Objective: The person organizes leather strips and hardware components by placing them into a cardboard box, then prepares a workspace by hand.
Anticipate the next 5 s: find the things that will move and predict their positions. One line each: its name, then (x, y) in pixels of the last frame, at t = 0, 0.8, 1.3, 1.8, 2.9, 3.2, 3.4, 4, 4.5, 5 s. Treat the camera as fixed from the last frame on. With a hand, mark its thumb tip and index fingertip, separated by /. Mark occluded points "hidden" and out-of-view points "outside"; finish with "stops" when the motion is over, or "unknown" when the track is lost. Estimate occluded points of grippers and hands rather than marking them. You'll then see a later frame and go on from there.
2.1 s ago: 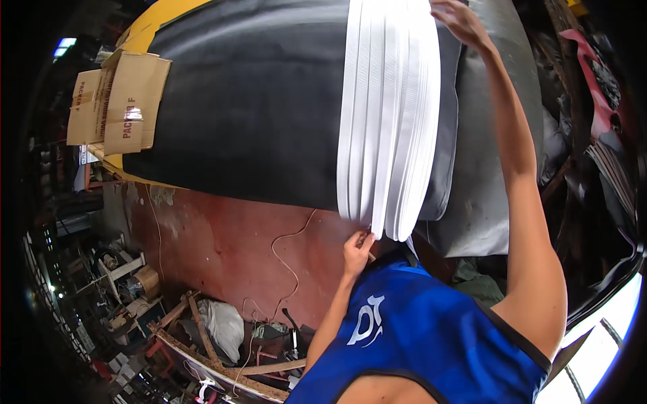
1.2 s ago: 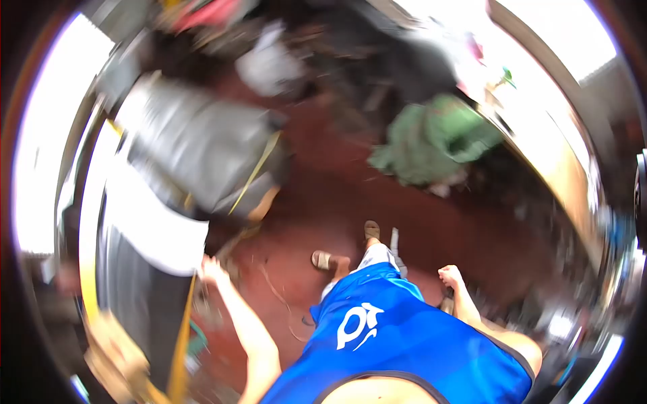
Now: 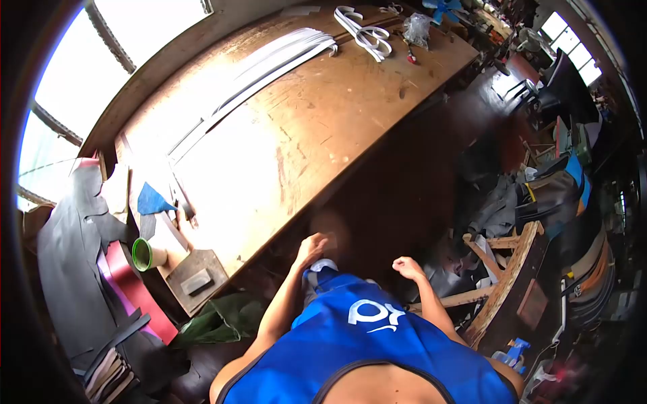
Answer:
pair of curly white leather strips: (368, 36) (368, 36) (368, 36) (368, 36) (373, 40) (376, 33) (380, 36) (375, 33) (388, 48) (379, 61)
left hand: (326, 240)/(325, 239) (381, 97)/(377, 92) (373, 85)/(374, 89) (387, 56)/(386, 61) (385, 53)/(384, 54) (389, 38)/(390, 42) (388, 41)/(386, 44) (397, 52)/(394, 56) (398, 88)/(395, 92) (330, 115)/(327, 118)
right hand: (394, 265)/(395, 263) (415, 71)/(402, 76) (413, 66)/(411, 68) (378, 43)/(376, 42) (389, 50)/(388, 53) (393, 37)/(391, 41) (393, 37)/(392, 41) (385, 34)/(381, 38) (379, 14)/(376, 15) (401, 28)/(397, 30)

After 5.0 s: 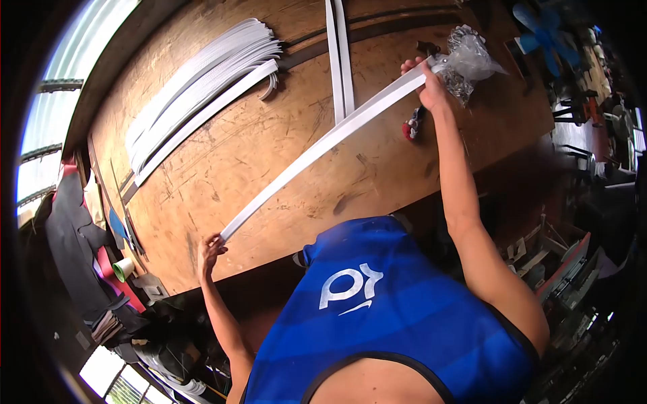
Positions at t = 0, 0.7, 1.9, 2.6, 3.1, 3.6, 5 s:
pair of curly white leather strips: (323, 144) (266, 179) (199, 113) (201, 117) (201, 117) (201, 117) hidden
pair of straight white leather strips: (340, 56) (340, 56) (340, 56) (338, 48) (340, 45) (324, 65) (193, 120)
left hand: (220, 238)/(221, 235) (181, 235)/(182, 232) (134, 183)/(135, 182) (140, 185)/(138, 184) (246, 182)/(250, 179) (311, 138)/(314, 138) (132, 190)/(134, 186)
right hand: (422, 63)/(414, 62) (368, 115)/(360, 112) (277, 49)/(284, 50) (343, 93)/(360, 91) (340, 105)/(351, 105) (325, 124)/(321, 129) (279, 49)/(283, 46)

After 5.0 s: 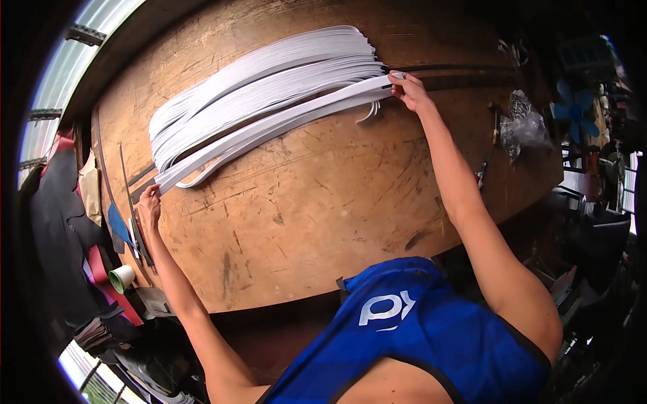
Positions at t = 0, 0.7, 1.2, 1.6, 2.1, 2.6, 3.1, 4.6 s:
pair of straight white leather strips: (268, 122) (287, 118) hidden hidden hidden hidden hidden hidden
utility knife with red handle: (481, 174) (480, 173) (476, 174) (443, 159) (422, 87) stops
left hand: (156, 191)/(158, 186) (264, 214)/(260, 207) (416, 215)/(413, 212) (451, 170)/(446, 173) (430, 93)/(421, 92) (468, 108)/(471, 102) (465, 106)/(465, 101) (472, 113)/(469, 110)
right hand: (390, 75)/(391, 72) (480, 172)/(487, 176) (475, 180)/(472, 182) (466, 177)/(463, 168) (482, 121)/(484, 120) (483, 124)/(482, 126) (484, 124)/(480, 122) (486, 119)/(478, 119)

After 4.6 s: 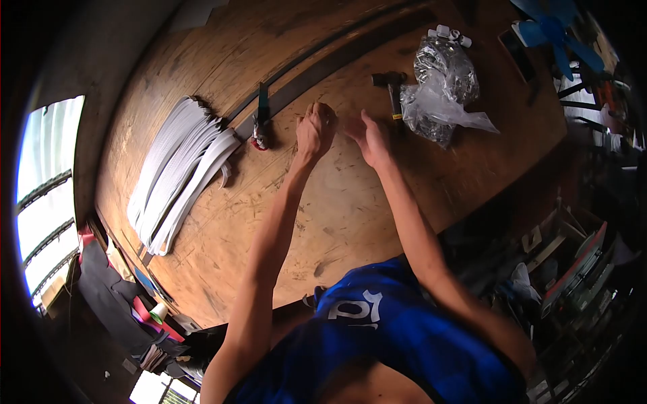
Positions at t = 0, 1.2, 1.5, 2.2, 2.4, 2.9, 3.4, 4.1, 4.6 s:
small hammer with yellow band: (393, 97) (393, 97) (393, 97) (393, 97) (393, 97) (393, 97) (393, 97) (375, 90) (372, 94)
left hand: (334, 115)/(329, 113) (340, 76)/(340, 74) (361, 135)/(364, 127) (337, 164)/(330, 138) (369, 240)/(385, 224) (398, 241)/(414, 228) (413, 243)/(431, 238) (376, 136)/(380, 117) (438, 230)/(449, 212)
right hand: (364, 110)/(352, 115) (373, 116)/(361, 120) (373, 119)/(360, 123) (426, 212)/(427, 231) (444, 251)/(439, 267) (434, 309)/(424, 320) (423, 326)/(413, 334) (413, 335)/(403, 342) (417, 333)/(407, 340)

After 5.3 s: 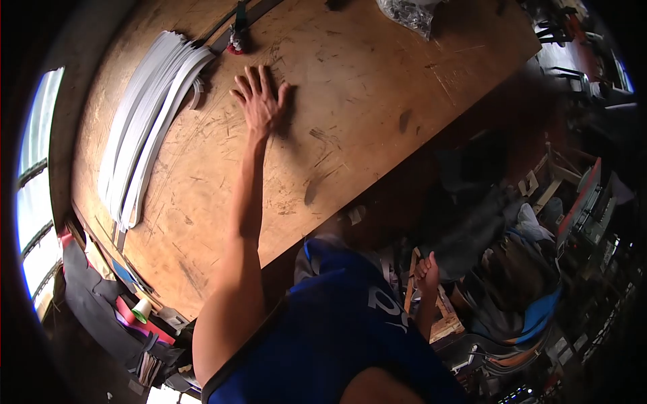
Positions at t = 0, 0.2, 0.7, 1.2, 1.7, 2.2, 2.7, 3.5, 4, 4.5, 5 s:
left hand: (305, 92)/(286, 67) (384, 223)/(401, 203) (407, 208)/(422, 189) (378, 243)/(390, 225) (306, 274)/(307, 269) (237, 254)/(226, 238) (321, 261)/(332, 245) (273, 158)/(269, 131) (269, 109)/(258, 86) (296, 197)/(294, 178) (304, 254)/(297, 238)
right hand: (435, 253)/(430, 266) (440, 248)/(435, 263) (436, 253)/(432, 268) (426, 270)/(423, 283) (419, 274)/(419, 285) (404, 264)/(405, 276) (382, 290)/(379, 302) (366, 299)/(360, 311) (365, 304)/(358, 315) (371, 303)/(367, 314) (391, 287)/(391, 299)

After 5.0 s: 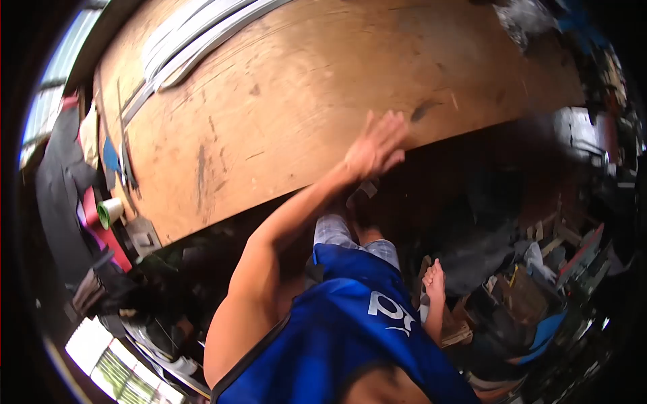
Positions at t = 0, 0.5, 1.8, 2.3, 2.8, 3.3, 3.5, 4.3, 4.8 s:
left hand: (402, 163)/(408, 139) (253, 142)/(241, 129) (249, 56)/(238, 44) (184, 232)/(179, 236) (287, 245)/(303, 238) (226, 102)/(213, 86) (175, 119)/(162, 115) (316, 257)/(329, 254) (272, 278)/(273, 272)
right hand: (439, 260)/(436, 273) (441, 240)/(442, 254) (440, 197)/(447, 211) (435, 164)/(445, 176) (413, 163)/(425, 172) (404, 175)/(415, 189) (404, 175)/(414, 191) (375, 169)/(397, 169) (218, 236)/(232, 234)

